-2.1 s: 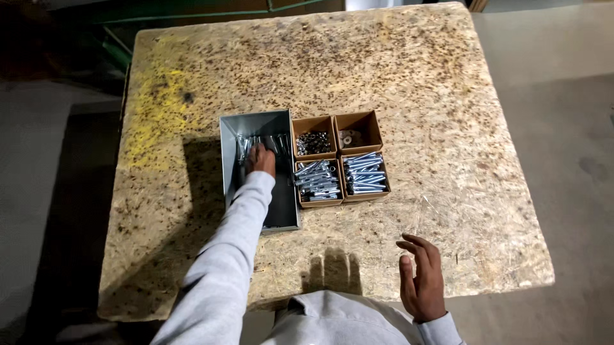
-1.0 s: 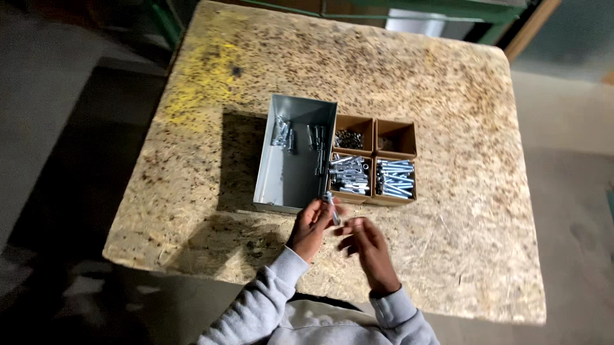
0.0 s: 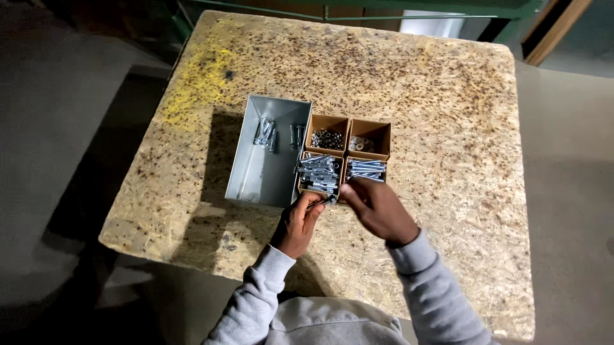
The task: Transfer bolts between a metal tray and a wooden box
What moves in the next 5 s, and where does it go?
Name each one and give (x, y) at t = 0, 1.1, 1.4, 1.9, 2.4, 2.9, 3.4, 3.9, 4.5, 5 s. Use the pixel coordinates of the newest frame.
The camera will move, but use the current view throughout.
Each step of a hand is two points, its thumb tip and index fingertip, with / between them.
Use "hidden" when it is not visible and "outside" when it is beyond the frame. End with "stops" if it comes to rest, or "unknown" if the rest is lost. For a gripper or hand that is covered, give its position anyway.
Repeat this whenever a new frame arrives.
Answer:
steel anchor bolt: (326, 200) (312, 192) (313, 192) (309, 188) (306, 187) (298, 188) (292, 188) (311, 190) (313, 193) (317, 204)
left hand: (321, 206)/(321, 204) (316, 197)/(318, 192) (320, 199)/(320, 190) (305, 192)/(312, 193) (307, 193)/(315, 194) (292, 189)/(300, 190) (287, 190)/(293, 190) (309, 193)/(314, 193) (308, 194)/(313, 195) (317, 203)/(320, 209)
right hand: (342, 190)/(345, 199) (318, 192)/(314, 188) (318, 194)/(314, 190) (315, 186)/(315, 174) (314, 189)/(315, 181) (340, 160)/(362, 145) (338, 131)/(360, 120) (310, 197)/(331, 164) (363, 144)/(393, 119) (315, 211)/(317, 199)

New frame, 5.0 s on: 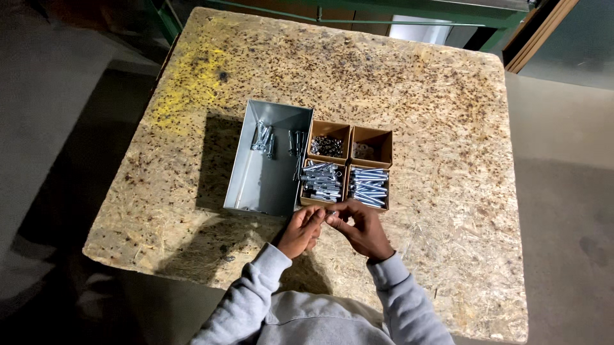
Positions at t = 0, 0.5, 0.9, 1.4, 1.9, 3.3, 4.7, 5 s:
steel anchor bolt: (325, 213) (290, 214) (306, 214) hidden hidden hidden hidden hidden
steel anchor bolt: hidden hidden hidden hidden hidden (326, 214) (297, 214) (286, 213)
left hand: (324, 211)/(327, 217) (283, 211)/(289, 217) (298, 222)/(306, 213) (304, 219)/(306, 206) (273, 164)/(269, 167) (322, 217)/(325, 212) (294, 220)/(297, 216) (283, 218)/(284, 214)
right hand: (325, 221)/(326, 207) (332, 187)/(332, 177) (323, 206)/(327, 199) (380, 190)/(383, 188) (384, 196)/(387, 190) (340, 209)/(336, 224) (358, 157)/(370, 150) (357, 130)/(393, 116)

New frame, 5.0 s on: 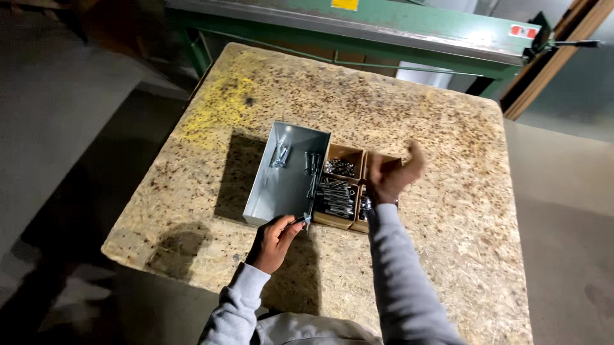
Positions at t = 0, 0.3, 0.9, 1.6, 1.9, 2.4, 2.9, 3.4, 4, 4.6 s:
steel anchor bolt: (301, 220) (311, 219) (321, 222) (316, 220) (327, 228) (305, 224) (297, 223) (340, 216) hidden hidden
metal anchor sleeve: hidden hidden hidden hidden (331, 226) (381, 173) (355, 200) hidden hidden hidden
left hand: (299, 224)/(300, 222) (310, 223)/(308, 220) (320, 226)/(320, 226) (314, 222)/(319, 221) (320, 224)/(321, 242) (296, 219)/(295, 248) (290, 218)/(304, 226) (334, 222)/(342, 218) (310, 158)/(308, 162) (303, 149)/(297, 153)
right hand: (372, 149)/(404, 139) (334, 213)/(349, 187) (380, 189)/(414, 186) (378, 167)/(381, 165) (330, 232)/(334, 227) (377, 181)/(385, 173) (350, 206)/(359, 193) (343, 216)/(342, 212) (393, 203)/(399, 202) (396, 207)/(403, 211)

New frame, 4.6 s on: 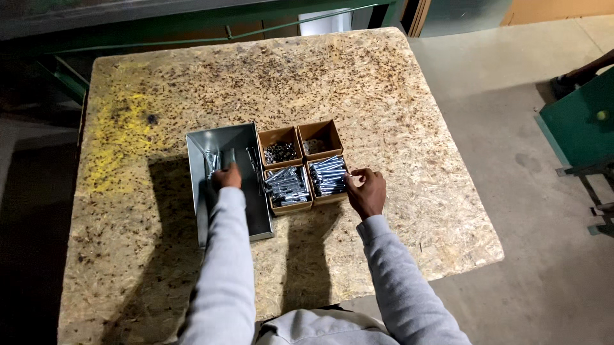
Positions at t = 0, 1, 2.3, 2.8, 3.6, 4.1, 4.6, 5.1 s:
steel anchor bolt: (232, 159) (290, 202) (283, 200) (284, 200) (285, 206) (289, 214) (286, 213) (269, 228)
flat steel washer: hidden hidden hidden hidden hidden (295, 213) (290, 212) (274, 223)
left hand: (233, 153)/(228, 158) (304, 202)/(294, 191) (288, 201)/(287, 197) (285, 202)/(285, 198) (286, 207)/(289, 204) (288, 215)/(289, 217) (285, 213)/(288, 215) (265, 226)/(272, 225)
right hand: (345, 174)/(353, 175) (311, 192)/(302, 212) (302, 188)/(301, 199) (295, 200)/(293, 197) (297, 210)/(294, 204) (300, 216)/(294, 203) (293, 217)/(293, 201) (287, 167)/(294, 139)

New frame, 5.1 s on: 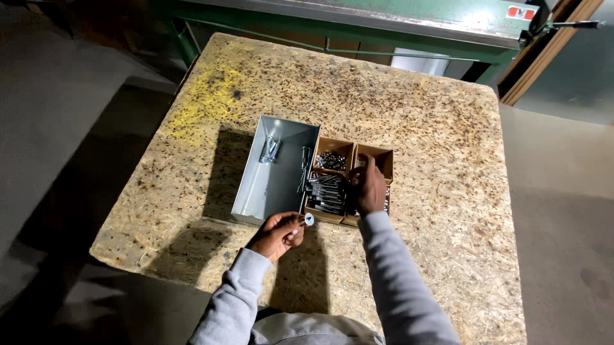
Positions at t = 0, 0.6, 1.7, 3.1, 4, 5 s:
steel anchor bolt: (303, 222) (317, 225) (317, 229) (298, 193) (307, 206) hidden
metal anchor sleeve: hidden hidden hidden (377, 205) (354, 192) hidden
flat steel washer: (309, 219) (322, 223) hidden hidden hidden hidden
left hand: (301, 219)/(307, 221) (314, 219)/(312, 228) (316, 226)/(310, 235) (294, 201)/(296, 200) (309, 207)/(310, 207) (334, 215)/(331, 209)
right hand: (340, 176)/(356, 154) (317, 232)/(321, 219) (364, 189)/(375, 165) (378, 213)/(377, 212) (351, 202)/(352, 203) (383, 208)/(382, 206)

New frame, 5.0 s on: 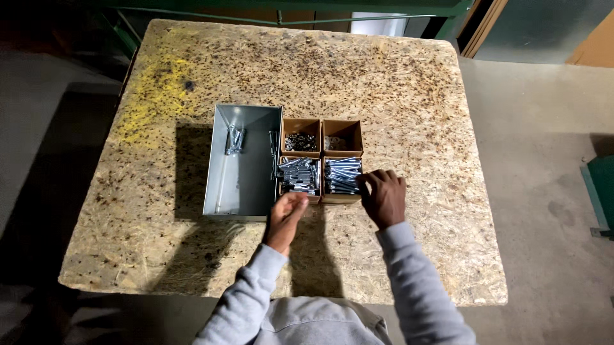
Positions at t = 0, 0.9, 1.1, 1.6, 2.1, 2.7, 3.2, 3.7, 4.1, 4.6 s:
steel anchor bolt: hidden hidden (240, 136) (272, 201) (332, 232) (339, 225) (321, 214) (284, 204) (296, 201) (300, 207)
flat steel washer: hidden hidden hidden hidden hidden hidden hidden (288, 200) (301, 199) hidden
left hand: (309, 198)/(306, 192) (244, 146)/(248, 147) (239, 139)/(240, 142) (268, 182)/(276, 207) (326, 237)/(336, 227) (328, 232)/(334, 222) (311, 222)/(318, 212) (277, 206)/(289, 203) (294, 206)/(304, 201) (293, 214)/(303, 209)
right hand: (359, 181)/(357, 179) (339, 272)/(340, 264) (347, 275)/(346, 267) (324, 234)/(323, 239) (342, 223)/(345, 245) (358, 221)/(359, 203) (331, 212)/(333, 206) (310, 133)/(330, 111) (296, 213)/(309, 175) (330, 160)/(355, 125)

